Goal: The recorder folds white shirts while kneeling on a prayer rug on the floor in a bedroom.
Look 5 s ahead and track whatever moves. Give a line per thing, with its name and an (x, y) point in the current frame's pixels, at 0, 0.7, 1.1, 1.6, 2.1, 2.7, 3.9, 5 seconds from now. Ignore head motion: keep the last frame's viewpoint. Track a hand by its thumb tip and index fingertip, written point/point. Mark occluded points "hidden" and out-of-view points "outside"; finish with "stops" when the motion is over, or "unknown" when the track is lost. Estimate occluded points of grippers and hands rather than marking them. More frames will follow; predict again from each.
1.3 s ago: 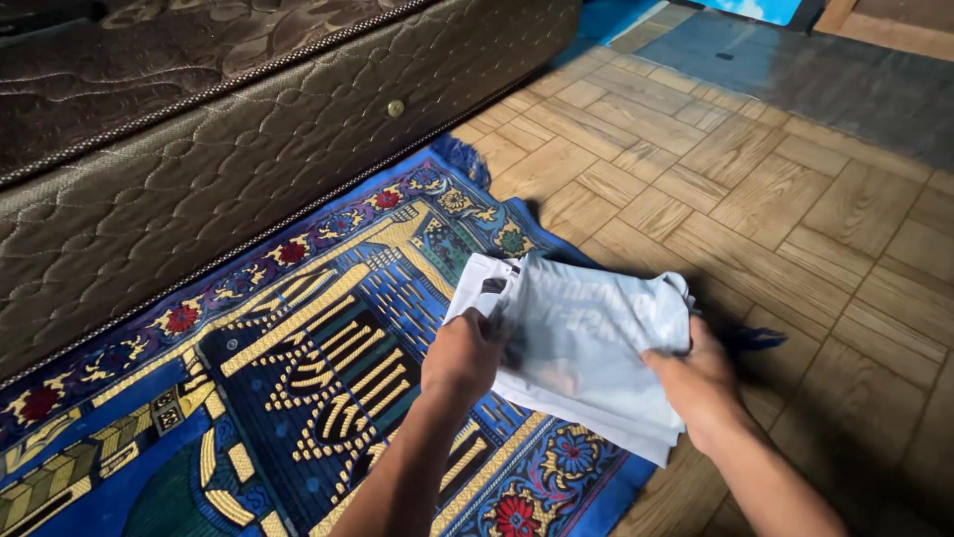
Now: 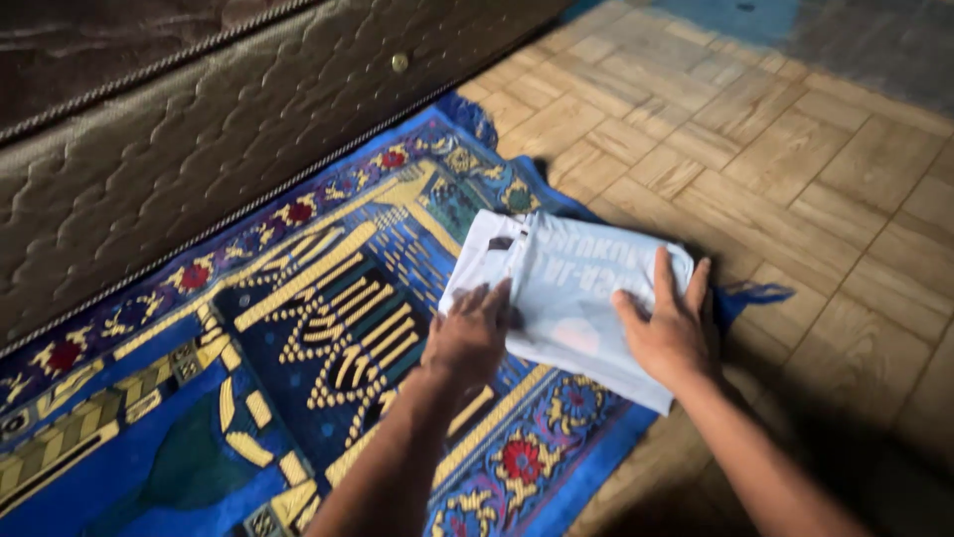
left hand: (507, 315)/(500, 280) (268, 375)/(244, 326) outside outside outside outside outside outside
right hand: (614, 298)/(667, 245) (601, 284)/(656, 233) (370, 347)/(395, 255) (87, 523)/(98, 393) outside outside outside outside

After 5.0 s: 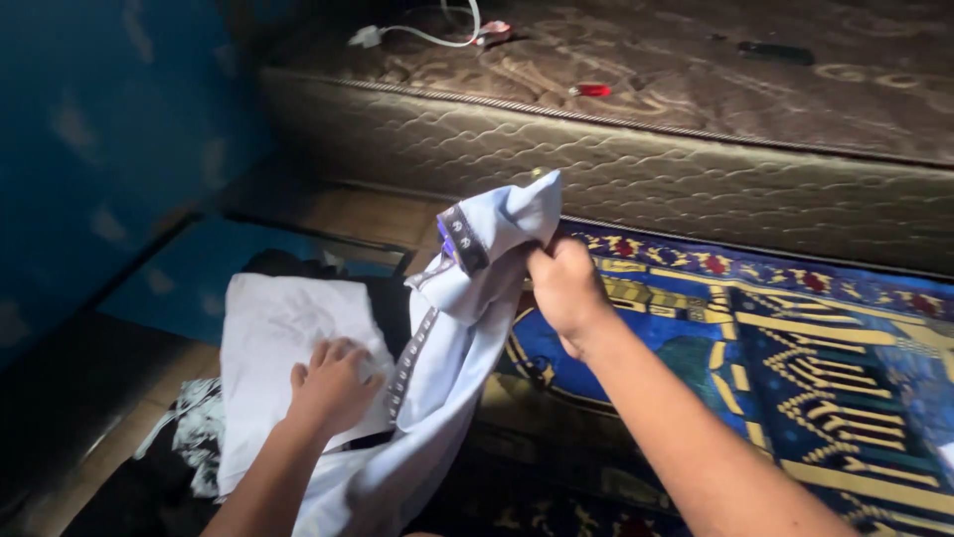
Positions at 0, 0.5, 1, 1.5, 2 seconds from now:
white shirt with dark patterned trim: (444, 351) (556, 347) (647, 392) (657, 403) (663, 408)
left hand: (380, 381)/(370, 360) (459, 384)/(441, 371) (534, 471)/(522, 413) (517, 431)/(508, 417) (521, 394)/(511, 384)
right hand: (522, 250)/(498, 249) (672, 225)/(648, 218) (815, 284)/(796, 271) (857, 346)/(845, 338) (870, 389)/(859, 394)

